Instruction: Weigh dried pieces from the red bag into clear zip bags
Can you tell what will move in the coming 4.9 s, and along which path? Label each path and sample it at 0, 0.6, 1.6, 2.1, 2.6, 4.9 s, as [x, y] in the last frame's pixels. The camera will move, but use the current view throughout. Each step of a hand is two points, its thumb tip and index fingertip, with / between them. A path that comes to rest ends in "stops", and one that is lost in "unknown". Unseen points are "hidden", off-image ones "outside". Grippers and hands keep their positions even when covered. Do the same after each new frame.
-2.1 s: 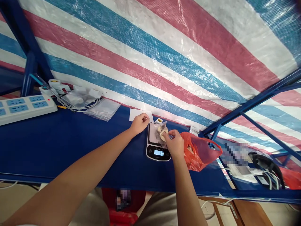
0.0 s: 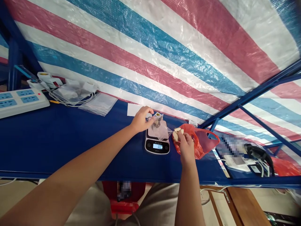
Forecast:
clear zip bag containing dried pieces: [158, 127] [159, 127] [162, 157] [157, 168] [158, 168] [161, 130]
handful of pale dried pieces: [177, 134] [165, 128] [172, 145] [170, 161] hidden hidden
left hand: [154, 118]/[153, 115] [156, 124]/[161, 123] [179, 169]/[175, 146] [177, 180]/[180, 156] [170, 153]/[181, 148] [144, 113]/[134, 117]
right hand: [178, 131]/[176, 135] [166, 126]/[164, 128] [176, 149]/[174, 147] [176, 159]/[164, 164] [177, 156]/[172, 160] [180, 149]/[185, 164]

